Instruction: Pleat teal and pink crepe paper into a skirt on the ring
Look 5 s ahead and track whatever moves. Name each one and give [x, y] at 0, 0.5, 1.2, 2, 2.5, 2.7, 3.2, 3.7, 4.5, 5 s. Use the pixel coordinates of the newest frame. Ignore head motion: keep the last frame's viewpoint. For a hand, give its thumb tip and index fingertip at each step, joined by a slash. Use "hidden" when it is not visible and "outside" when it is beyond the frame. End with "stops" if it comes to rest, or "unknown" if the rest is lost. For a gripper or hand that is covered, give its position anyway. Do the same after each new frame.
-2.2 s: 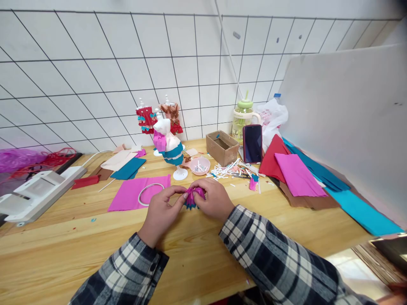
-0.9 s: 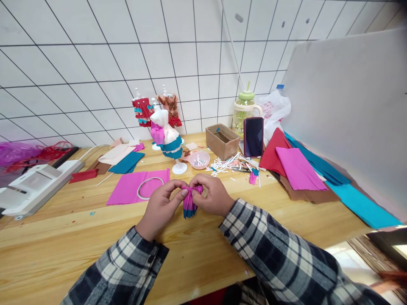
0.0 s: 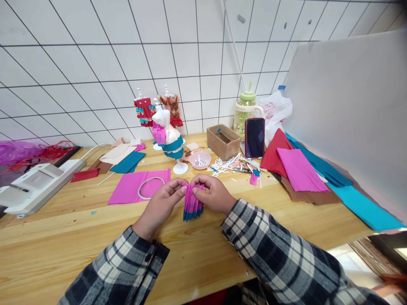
pleated pink and teal crepe paper: [192, 203] [192, 196] [193, 193] [184, 189] [185, 189] [185, 189] [189, 191] [188, 185] [187, 190] [186, 189]
left hand: [189, 187]/[190, 186] [186, 182]/[183, 182] [184, 182]/[182, 180] [180, 180]/[176, 178] [172, 178]/[172, 175] [172, 182]/[171, 177] [179, 189]/[182, 186] [185, 190]/[187, 185] [178, 189]/[185, 179] [183, 186]/[184, 175]
right hand: [193, 190]/[192, 190] [192, 185]/[191, 184] [192, 183]/[191, 179] [193, 182]/[190, 178] [195, 182]/[194, 179] [195, 182]/[195, 179] [193, 187]/[191, 181] [186, 198]/[190, 180] [195, 187]/[190, 185] [191, 188]/[189, 187]

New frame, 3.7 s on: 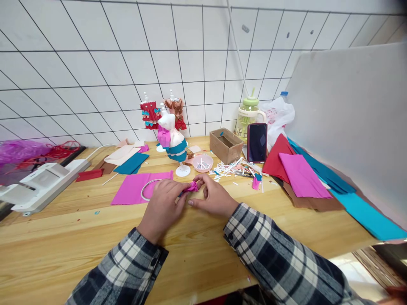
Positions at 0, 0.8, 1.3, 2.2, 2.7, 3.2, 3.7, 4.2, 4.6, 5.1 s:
pleated pink and teal crepe paper: [191, 188] [190, 193] [189, 192] [189, 199] [195, 199] stops
left hand: [187, 193]/[190, 188] [181, 192]/[188, 182] [186, 189]/[187, 178] [184, 196]/[182, 178] [190, 193]/[186, 189] [190, 200]/[188, 197] [188, 197]/[190, 194] [199, 212]/[195, 188] [194, 205]/[193, 202] [192, 204]/[196, 199]
right hand: [189, 201]/[193, 183] [198, 190]/[192, 188] [194, 190]/[191, 190] [194, 190]/[196, 191] [205, 187]/[208, 186] [199, 191]/[199, 189] [206, 193]/[198, 189] [204, 196]/[197, 188] [203, 205]/[201, 198] [205, 200]/[201, 197]

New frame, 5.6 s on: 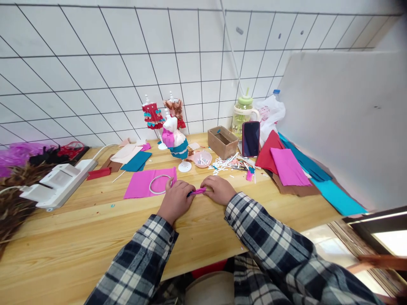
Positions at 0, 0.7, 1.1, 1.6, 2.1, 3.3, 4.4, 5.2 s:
thin white tape ring: [160, 184] [160, 184] [160, 184] [160, 184] [156, 182] [185, 192] [156, 186] [157, 187]
left hand: [193, 194]/[196, 193] [193, 194]/[198, 195] [192, 196]/[200, 194] [183, 191]/[184, 182] [158, 188]/[158, 187] [193, 204]/[195, 201] [162, 190]/[160, 186] [192, 208]/[195, 211]
right hand: [204, 193]/[201, 189] [207, 191]/[200, 189] [209, 191]/[203, 191] [208, 191]/[203, 192] [212, 186]/[206, 180] [192, 201]/[194, 199] [201, 190]/[198, 193] [196, 197]/[193, 196]

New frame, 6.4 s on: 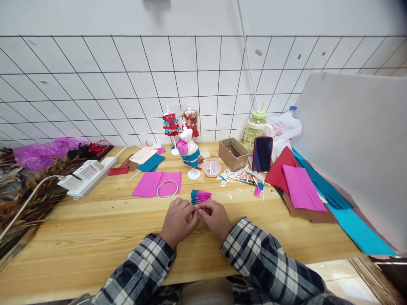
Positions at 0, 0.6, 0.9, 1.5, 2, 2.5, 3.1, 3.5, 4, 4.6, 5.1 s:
pleated pink and teal crepe paper: [200, 197] [200, 197] [200, 197] [200, 197] [200, 197] [200, 197] [200, 197] [202, 196] [207, 199] stops
left hand: [196, 211]/[195, 215] [190, 207]/[193, 211] [191, 207]/[195, 210] [196, 211]/[198, 214] [197, 213]/[202, 214] [196, 217]/[200, 217] [195, 210]/[192, 213] [202, 204]/[201, 184] [204, 199]/[205, 199] [203, 202]/[206, 203] [203, 203]/[207, 203]
right hand: [200, 211]/[196, 210] [198, 212]/[191, 208] [199, 211]/[193, 208] [200, 210]/[198, 211] [224, 191]/[219, 184] [200, 212]/[197, 207] [216, 193]/[213, 186] [215, 195]/[217, 173] [214, 200]/[209, 182] [210, 198]/[206, 198] [210, 200]/[206, 200]

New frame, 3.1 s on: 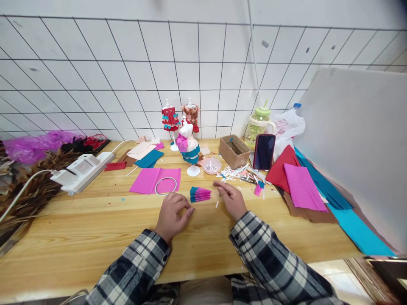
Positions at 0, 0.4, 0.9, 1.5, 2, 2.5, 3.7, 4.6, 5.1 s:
pleated pink and teal crepe paper: [200, 194] [201, 194] [207, 197] [207, 199] [206, 199] [206, 200] [205, 197] [202, 203] [201, 209]
left hand: [193, 209]/[191, 212] [201, 203]/[200, 182] [203, 198]/[204, 198] [202, 200]/[205, 202] [202, 201]/[206, 201] [202, 201]/[206, 202] [199, 198]/[205, 191] [202, 202]/[204, 192] [165, 193]/[166, 193]
right hand: [216, 191]/[213, 185] [214, 194]/[217, 172] [214, 199]/[208, 180] [209, 196]/[205, 197] [209, 198]/[205, 198] [211, 204]/[205, 200] [206, 204]/[205, 191] [209, 202]/[206, 200] [214, 193]/[211, 188]

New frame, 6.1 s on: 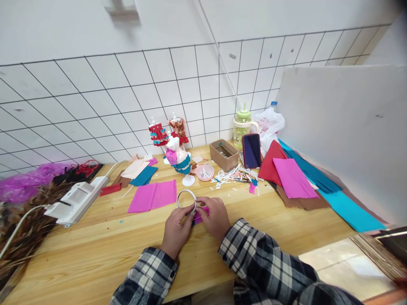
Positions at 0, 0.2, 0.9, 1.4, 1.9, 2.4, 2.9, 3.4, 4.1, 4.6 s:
thin white tape ring: [186, 202] [187, 203] [188, 204] [185, 205] [165, 196] stops
small white tape strip: hidden hidden hidden hidden [198, 207] [196, 211] [196, 206] [198, 207] [188, 210] [193, 211]
left hand: [192, 213]/[195, 206] [193, 214]/[195, 206] [194, 213]/[196, 205] [191, 212]/[192, 210] [168, 200]/[165, 195] [194, 215]/[197, 214] [189, 211]/[198, 204] [195, 214]/[201, 209] [184, 212]/[191, 212] [192, 212]/[195, 210]
right hand: [197, 208]/[195, 201] [198, 210]/[195, 207] [198, 209]/[195, 202] [197, 210]/[196, 211] [200, 207]/[198, 208] [199, 210]/[198, 211] [198, 208]/[196, 206] [199, 207]/[197, 209] [195, 215]/[187, 211] [197, 213]/[193, 211]

